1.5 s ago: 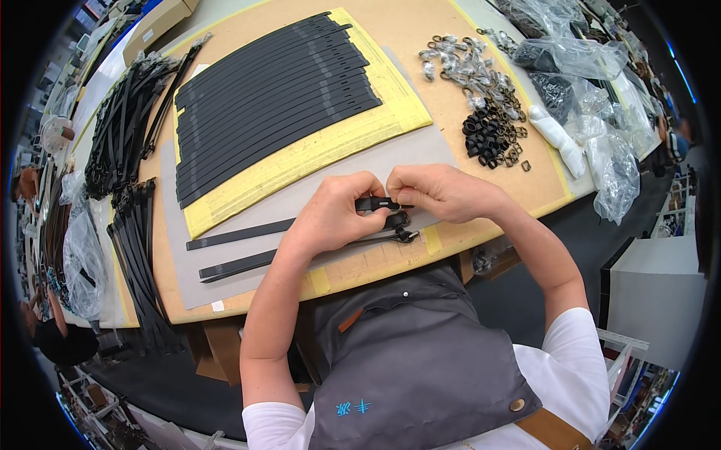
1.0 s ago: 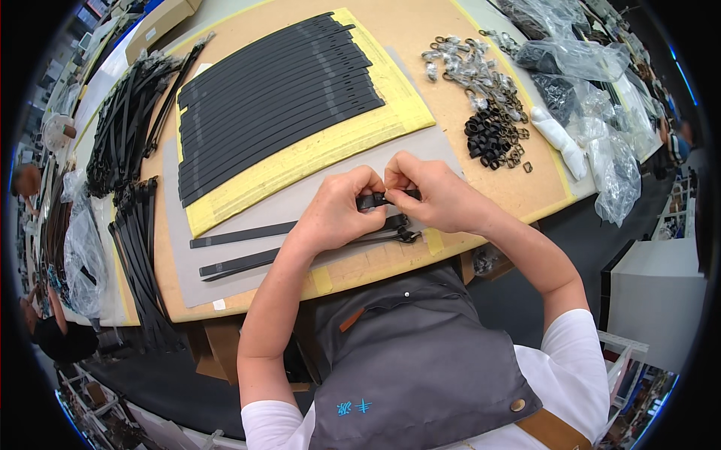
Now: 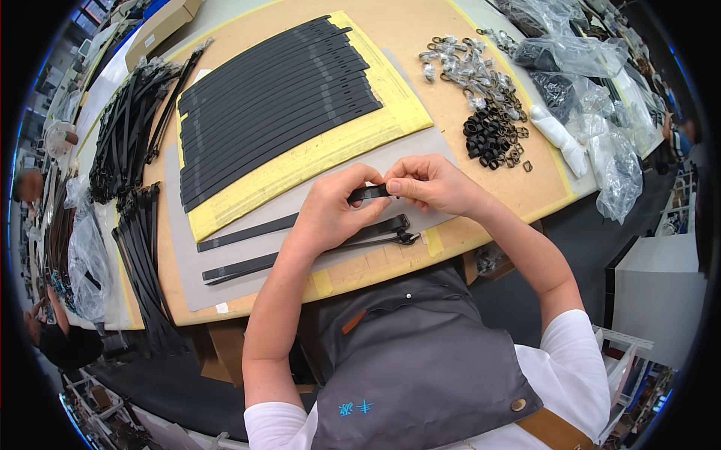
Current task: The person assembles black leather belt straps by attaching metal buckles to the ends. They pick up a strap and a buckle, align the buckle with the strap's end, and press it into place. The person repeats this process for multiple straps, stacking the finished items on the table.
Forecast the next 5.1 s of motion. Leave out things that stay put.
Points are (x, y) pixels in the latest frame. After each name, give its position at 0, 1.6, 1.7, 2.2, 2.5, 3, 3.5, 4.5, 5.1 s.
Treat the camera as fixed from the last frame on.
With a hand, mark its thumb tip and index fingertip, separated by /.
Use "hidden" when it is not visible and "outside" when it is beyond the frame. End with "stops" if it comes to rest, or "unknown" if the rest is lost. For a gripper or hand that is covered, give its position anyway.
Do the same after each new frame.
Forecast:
left hand: (386, 203)/(379, 186) (392, 210)/(382, 195) (393, 209)/(383, 194) (385, 216)/(377, 200) (383, 213)/(374, 200) (382, 213)/(375, 201) (384, 213)/(376, 200) (386, 213)/(383, 197) (349, 215)/(346, 203)
right hand: (386, 184)/(388, 191) (382, 197)/(387, 202) (382, 197)/(388, 202) (393, 201)/(397, 206) (392, 200)/(396, 205) (391, 200)/(396, 205) (391, 202)/(396, 204) (385, 205)/(383, 216) (376, 208)/(384, 212)

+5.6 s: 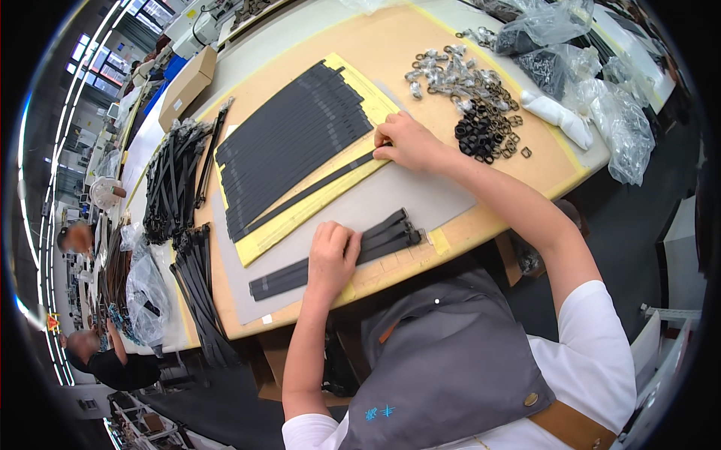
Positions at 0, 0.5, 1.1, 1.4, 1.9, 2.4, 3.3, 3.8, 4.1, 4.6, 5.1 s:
black leather strap: (309, 191) (314, 207) (319, 218) (326, 226) (336, 228) (335, 226) (333, 230) (331, 231) (328, 232) stops
bronze metal buckle: (526, 152) (526, 152) (526, 151) hidden hidden hidden (518, 149) (486, 185) (445, 186) (426, 193) (403, 213)
black keeper loop: hidden hidden hidden (509, 143) (454, 180) (429, 190) (389, 200) (374, 210) (367, 211) (378, 214) (389, 216)
left hand: (359, 236)/(350, 239) (355, 226)/(347, 219) (384, 198)/(378, 185) (387, 194)/(379, 184) (404, 209)/(399, 193) (401, 211)/(399, 195) (397, 207)/(394, 188) (399, 212)/(394, 196) (394, 210)/(389, 195) (391, 212)/(386, 200) (399, 225)/(395, 212)
right hand: (378, 154)/(383, 144) (379, 176)/(382, 170) (529, 147)/(535, 146) (511, 151)/(516, 149) (458, 183)/(458, 181) (438, 187)/(433, 181) (524, 151)/(526, 149) (485, 169)/(486, 174) (451, 172)/(448, 179) (435, 181)/(432, 184) (410, 209)/(409, 209)

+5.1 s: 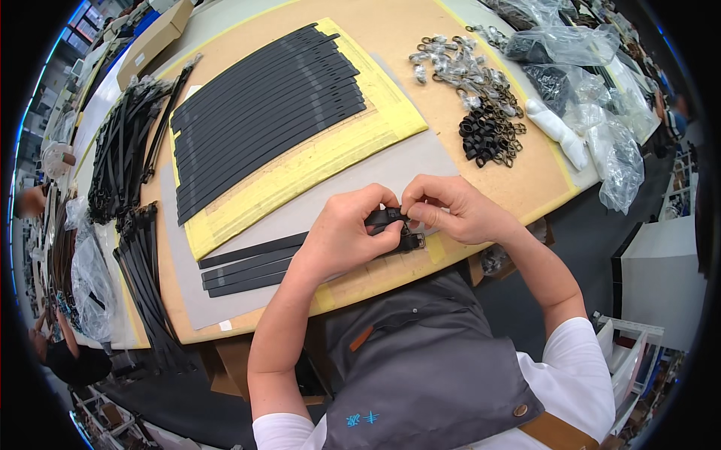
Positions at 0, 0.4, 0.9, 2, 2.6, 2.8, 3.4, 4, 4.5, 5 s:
black leather strap: (306, 237) (307, 240) (311, 233) (308, 234) (310, 236) (310, 236) (310, 236) (310, 235) (297, 222) (299, 223)
bronze metal buckle: (403, 215) (395, 214) (392, 200) hidden (425, 197) (425, 197) (425, 199) (412, 205) (400, 183) (397, 173)
left hand: (395, 227)/(390, 211) (390, 227)/(382, 214) (396, 211)/(384, 195) (396, 224)/(389, 208) (386, 223)/(380, 209) (387, 222)/(381, 209) (386, 221)/(381, 208) (378, 230)/(385, 205) (352, 200)/(360, 188) (327, 219)/(330, 205)
right hand: (412, 211)/(409, 211) (402, 213)/(405, 202) (402, 190)/(406, 179) (394, 214)/(398, 211) (400, 206)/(407, 213) (401, 206)/(406, 213) (400, 209)/(407, 211) (385, 216)/(392, 222) (368, 194)/(387, 200) (367, 185)/(379, 185)

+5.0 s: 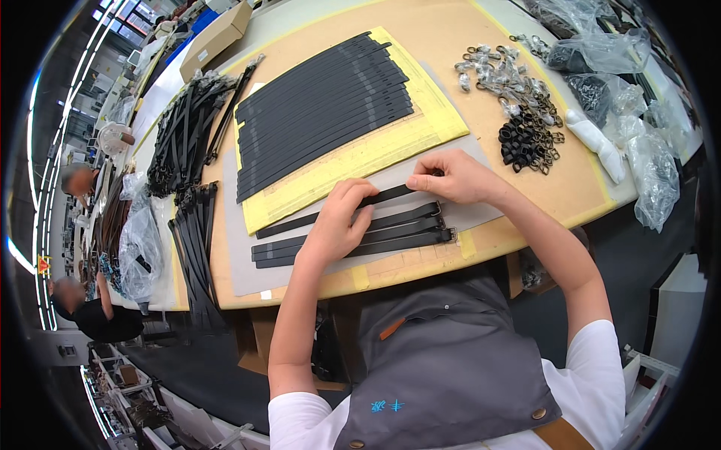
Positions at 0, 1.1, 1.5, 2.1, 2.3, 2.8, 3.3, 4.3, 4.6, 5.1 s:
black leather strap: (346, 209) (349, 234) stops
black leather strap: (321, 150) (330, 195) (349, 196) (345, 198) (347, 200) (352, 201) stops
bronze metal buckle: (437, 172) (445, 197) stops
bronze metal buckle: hidden hidden hidden hidden hidden (547, 169) (538, 187) (507, 181) (475, 181) (460, 184)
black keeper loop: hidden (500, 124) (466, 149) (442, 165) (430, 170) (411, 182) (401, 182) (404, 185) (404, 187) (408, 190)
left hand: (372, 209)/(375, 196) (394, 163)/(392, 158) (424, 183)/(419, 167) (416, 184)/(410, 168) (419, 187)/(413, 169) (427, 192)/(426, 171) (416, 188)/(410, 175) (415, 192)/(409, 180) (418, 194)/(412, 180) (422, 198)/(414, 185)
right hand: (409, 181)/(422, 182) (497, 126)/(507, 122) (468, 152)/(465, 150) (447, 162)/(444, 156) (440, 168)/(438, 159) (551, 173)/(556, 167) (539, 183)/(541, 186) (510, 171)/(508, 176) (485, 169)/(479, 172) (471, 169)/(466, 174)

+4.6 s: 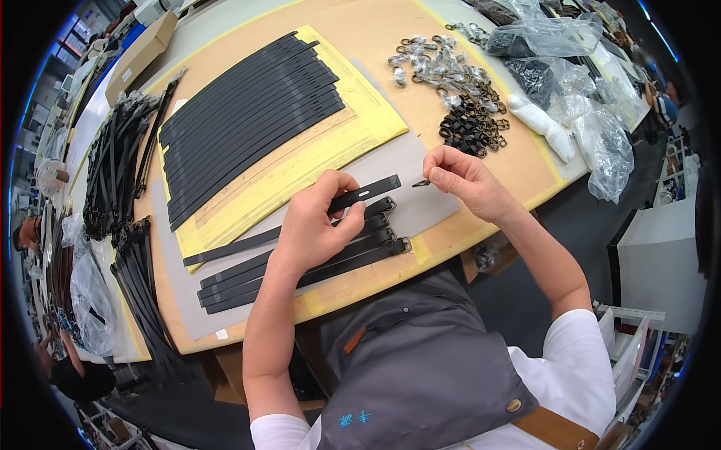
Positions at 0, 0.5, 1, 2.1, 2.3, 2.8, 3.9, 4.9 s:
bronze metal buckle: (421, 183) (406, 189) (372, 210) (374, 191) (383, 199) hidden hidden hidden
black keeper loop: (345, 200) (349, 203) (355, 214) (349, 202) hidden hidden hidden hidden
left hand: (361, 206)/(352, 192) (366, 210)/(356, 197) (373, 220)/(362, 206) (368, 207)/(360, 193) (372, 213)/(365, 199) (378, 215)/(370, 192) (365, 216)/(357, 205) (369, 217)/(364, 202)
right hand: (432, 170)/(425, 173) (416, 171)/(411, 177) (384, 207)/(381, 202) (408, 164)/(390, 172) (391, 191)/(381, 187) (366, 212)/(368, 209) (372, 206)/(379, 203) (375, 205)/(381, 203)

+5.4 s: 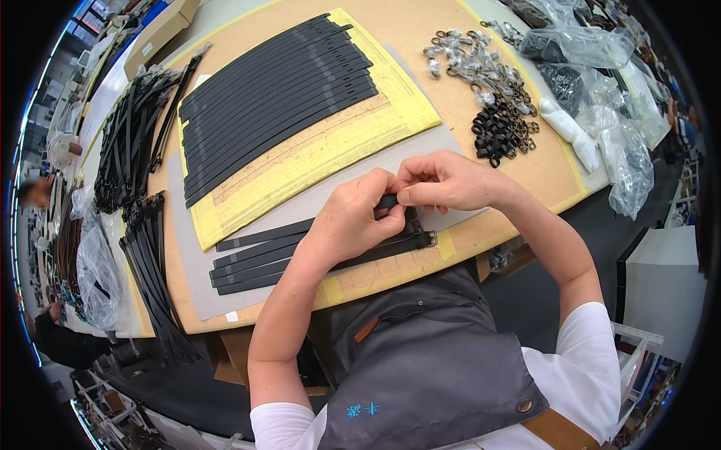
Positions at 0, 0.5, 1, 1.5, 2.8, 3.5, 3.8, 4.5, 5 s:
black leather strap: (276, 138) (276, 138) (277, 148) (300, 174) (297, 201) (298, 210) (301, 205) (300, 209) (309, 212)
black keeper loop: hidden hidden hidden hidden (389, 167) (389, 173) (387, 176) (375, 176) (371, 183)
left hand: (397, 207)/(395, 194) (377, 200)/(381, 184) (379, 198)/(376, 191) (370, 174)/(366, 158) (381, 181)/(378, 166) (384, 185)/(379, 172) (386, 188)/(384, 169) (386, 185)/(379, 168) (378, 189)/(372, 177)
right hand: (403, 201)/(408, 201) (380, 195)/(391, 203) (373, 112)/(374, 98) (377, 159)/(383, 159) (399, 171)/(391, 157) (398, 181)/(389, 164) (395, 184)/(386, 171) (398, 166)/(403, 171) (402, 173)/(403, 176)

